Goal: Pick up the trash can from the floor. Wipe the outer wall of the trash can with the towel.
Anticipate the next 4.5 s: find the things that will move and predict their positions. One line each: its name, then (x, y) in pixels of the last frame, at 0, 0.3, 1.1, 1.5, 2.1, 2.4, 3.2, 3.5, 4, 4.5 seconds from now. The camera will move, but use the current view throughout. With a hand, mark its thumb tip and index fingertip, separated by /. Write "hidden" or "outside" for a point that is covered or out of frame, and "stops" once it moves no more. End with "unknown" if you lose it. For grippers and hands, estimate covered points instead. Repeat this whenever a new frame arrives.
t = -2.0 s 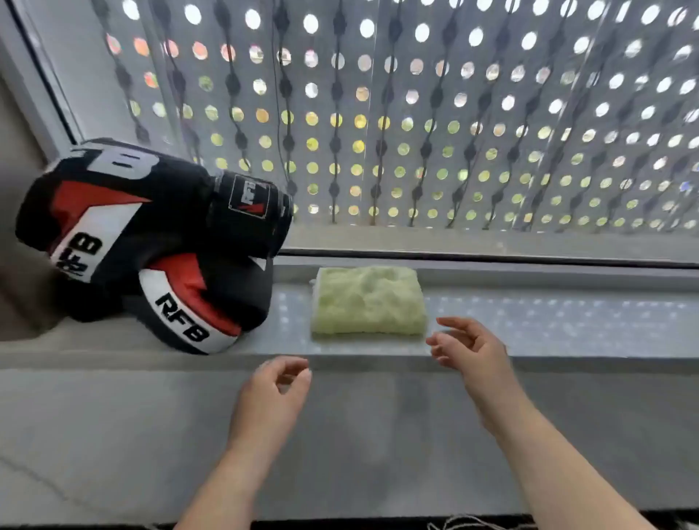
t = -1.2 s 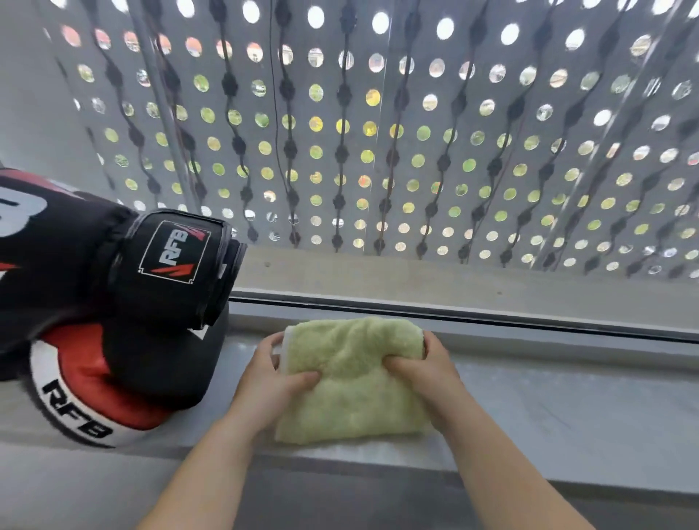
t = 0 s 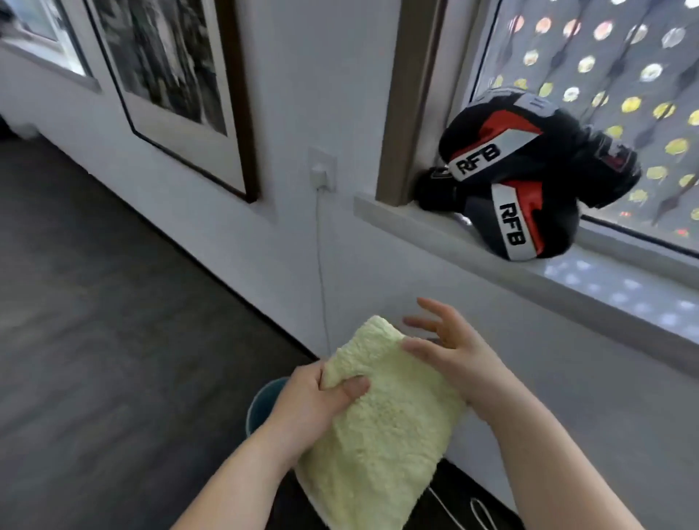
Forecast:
yellow-green towel: (380, 426) (286, 460) (341, 457) (348, 458) (337, 454) (325, 450) (286, 443) (279, 447) (271, 456) (292, 458)
blue plastic trash can: (265, 404) (265, 404) (265, 404) (285, 416) (281, 442) (273, 443) (272, 445) (267, 445) (266, 444) (272, 441)
left hand: (372, 375)/(370, 374) (274, 410)/(283, 407) (284, 460)/(288, 459) (296, 476)/(297, 458) (264, 432)/(265, 426) (249, 433)/(252, 434) (254, 436)/(258, 438) stops
right hand: (398, 338)/(410, 297) (301, 441)/(303, 423) (344, 450)/(351, 446) (352, 447)/(356, 447) (340, 444)/(343, 444) (325, 443)/(328, 439) (280, 440)/(282, 422) (266, 451)/(272, 437) (265, 443)/(266, 436) (288, 441)/(290, 437)

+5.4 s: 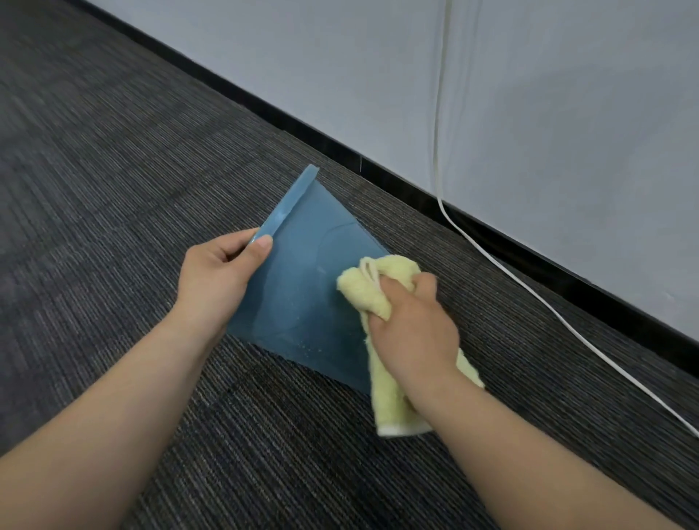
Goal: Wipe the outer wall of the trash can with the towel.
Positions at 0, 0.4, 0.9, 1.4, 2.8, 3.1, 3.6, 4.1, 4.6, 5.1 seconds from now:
yellow-green towel: (388, 328) (425, 349) (402, 364) (391, 344) (364, 359) (383, 341) (377, 290) (397, 327) (346, 346) (352, 367)
blue plastic trash can: (317, 290) (328, 291) (316, 288) (309, 288) (304, 305) (311, 317) (325, 323) (311, 323) (274, 323) (267, 325)
left hand: (268, 231)/(280, 227) (282, 233)/(291, 232) (257, 229)/(266, 231) (260, 233)/(271, 231) (272, 218)/(289, 253) (264, 246)/(286, 268) (283, 260)/(301, 278) (264, 266)/(277, 278) (234, 230)/(243, 270) (205, 249)/(217, 248)
right hand: (368, 303)/(375, 269) (416, 319)/(418, 300) (385, 347)/(386, 309) (380, 317)/(376, 287) (345, 370)/(339, 318) (369, 322)/(369, 278) (361, 266)/(362, 222) (388, 289)/(389, 256) (330, 365)/(327, 316) (349, 392)/(334, 343)

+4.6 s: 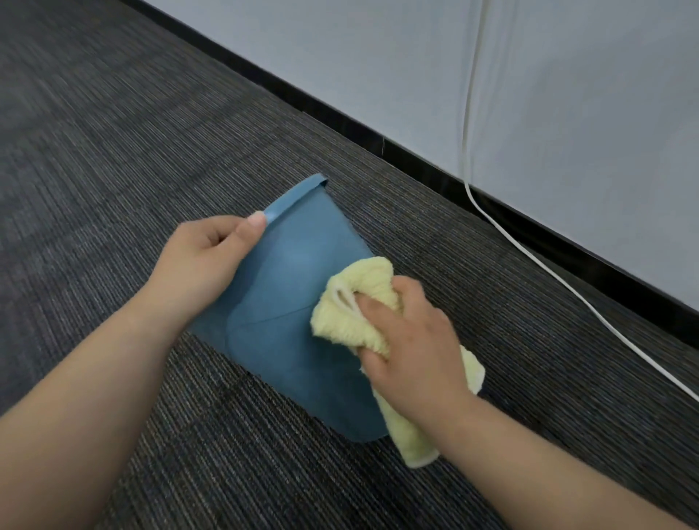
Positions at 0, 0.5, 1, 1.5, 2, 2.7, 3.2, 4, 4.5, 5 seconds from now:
yellow-green towel: (374, 333) (379, 355) (396, 369) (413, 347) (419, 390) (414, 407) (416, 395) (336, 310) (367, 272) (364, 304)
blue plastic trash can: (300, 306) (292, 309) (287, 310) (298, 312) (293, 314) (289, 328) (332, 264) (319, 281) (322, 294) (322, 288)
left hand: (260, 208)/(269, 251) (229, 228)/(242, 227) (219, 219)/(233, 229) (242, 209)/(251, 245) (233, 218)/(244, 236) (250, 223)/(248, 239) (276, 229)/(283, 225) (254, 231)/(277, 261) (284, 233)/(308, 266) (278, 231)/(308, 262)
right hand: (357, 352)/(353, 301) (376, 381)/(360, 329) (384, 400)/(373, 341) (391, 329)/(391, 283) (406, 427)/(401, 366) (407, 448)/(393, 383) (403, 422)/(400, 366) (308, 316)/(312, 269) (343, 285)/(340, 230) (345, 343)/(345, 282)

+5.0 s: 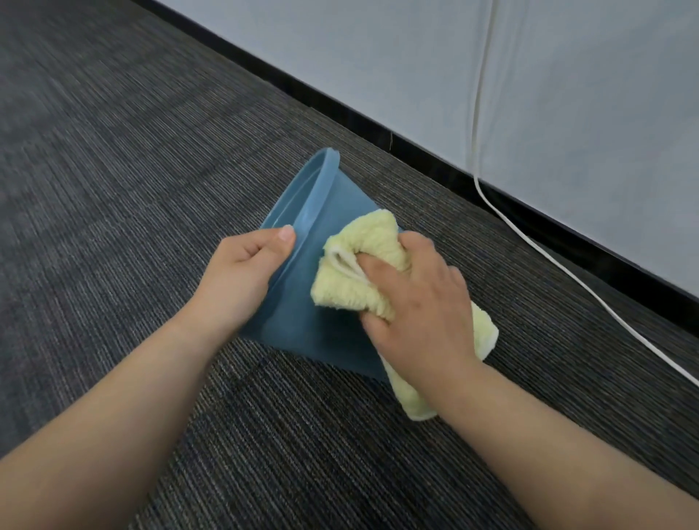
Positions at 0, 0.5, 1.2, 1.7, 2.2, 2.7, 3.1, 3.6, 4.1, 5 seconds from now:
yellow-green towel: (377, 293) (371, 333) (425, 328) (410, 337) (414, 337) (441, 342) (424, 338) (436, 360) (443, 376) (371, 287)
blue plastic trash can: (336, 275) (343, 269) (337, 274) (335, 273) (329, 270) (327, 271) (330, 273) (312, 302) (346, 259) (353, 257)
left hand: (293, 219)/(323, 250) (274, 219)/(307, 248) (284, 229)/(303, 243) (282, 220)/(298, 232) (269, 219)/(285, 226) (269, 218)/(286, 229) (275, 222)/(288, 232) (263, 207)/(289, 251) (275, 231)/(292, 233) (314, 232)/(347, 262)
right hand: (357, 331)/(358, 271) (356, 380)/(352, 316) (407, 306)/(412, 268) (385, 337)/(390, 291) (391, 344)/(397, 299) (425, 329)/(435, 290) (408, 322)/(419, 282) (413, 370)/(419, 320) (423, 405)/(430, 347) (344, 338)/(349, 271)

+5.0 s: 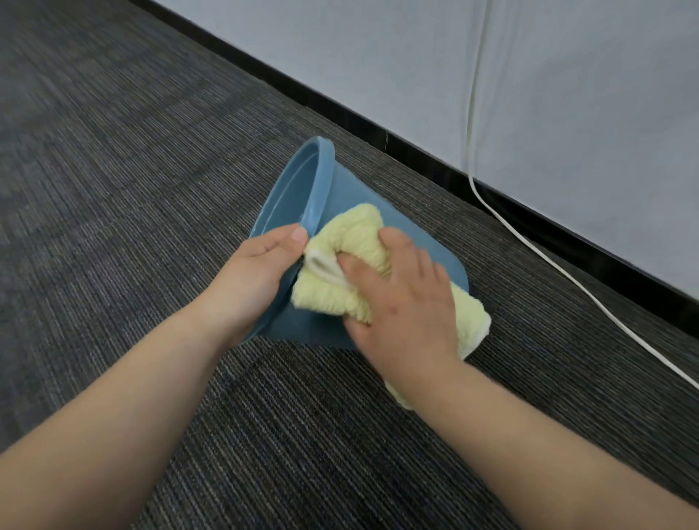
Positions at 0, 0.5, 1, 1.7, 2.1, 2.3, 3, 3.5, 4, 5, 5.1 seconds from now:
yellow-green towel: (366, 284) (373, 307) (422, 295) (394, 319) (397, 335) (452, 332) (382, 279) (347, 314) (394, 355) (352, 308) (348, 336)
blue plastic trash can: (347, 254) (347, 255) (342, 258) (337, 261) (335, 263) (333, 266) (343, 261) (344, 260) (329, 288) (361, 278) (359, 277)
left hand: (308, 229)/(341, 259) (295, 227)/(312, 212) (287, 228)/(297, 190) (261, 231)/(276, 198) (256, 236)/(270, 200) (258, 239)/(270, 204) (291, 228)/(301, 194) (283, 226)/(292, 192) (255, 219)/(279, 227) (287, 256)/(306, 266) (290, 257)/(306, 266)
right hand: (339, 336)/(343, 268) (353, 341)/(359, 283) (397, 281)/(414, 237) (372, 340)/(385, 283) (373, 354)/(389, 297) (433, 312)/(458, 274) (354, 300)/(367, 244) (321, 376)/(316, 306) (378, 407)/(382, 339) (326, 361)/(320, 295) (321, 406)/(300, 347)

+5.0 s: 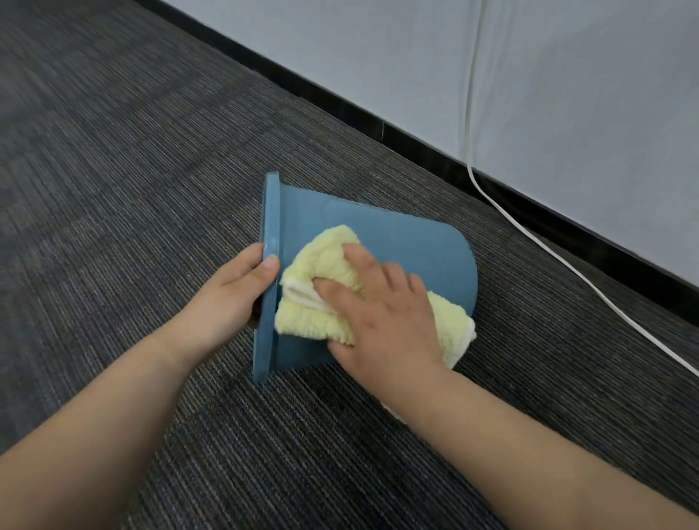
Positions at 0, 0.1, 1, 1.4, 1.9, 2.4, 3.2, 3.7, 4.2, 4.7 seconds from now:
yellow-green towel: (349, 304) (346, 333) (386, 321) (406, 332) (419, 332) (386, 297) (368, 341) (377, 297) (367, 289) (392, 332)
blue plastic trash can: (358, 273) (356, 273) (355, 277) (356, 275) (353, 276) (359, 272) (362, 271) (361, 279) (358, 282) (358, 289)
left hand: (280, 251)/(300, 262) (283, 252)/(301, 262) (277, 265)/(301, 255) (277, 261)/(301, 256) (276, 261)/(299, 251) (291, 260)/(313, 256) (285, 285)/(300, 256) (289, 237)/(307, 250) (296, 234)/(313, 251) (284, 245)/(304, 258)
right hand: (323, 359)/(315, 292) (318, 405)/(296, 345) (366, 347)/(376, 290) (389, 362)/(398, 302) (398, 322)/(411, 272) (357, 299)/(365, 245) (350, 403)/(342, 325) (351, 311)/(357, 256) (341, 318)/(325, 268) (373, 331)/(388, 277)

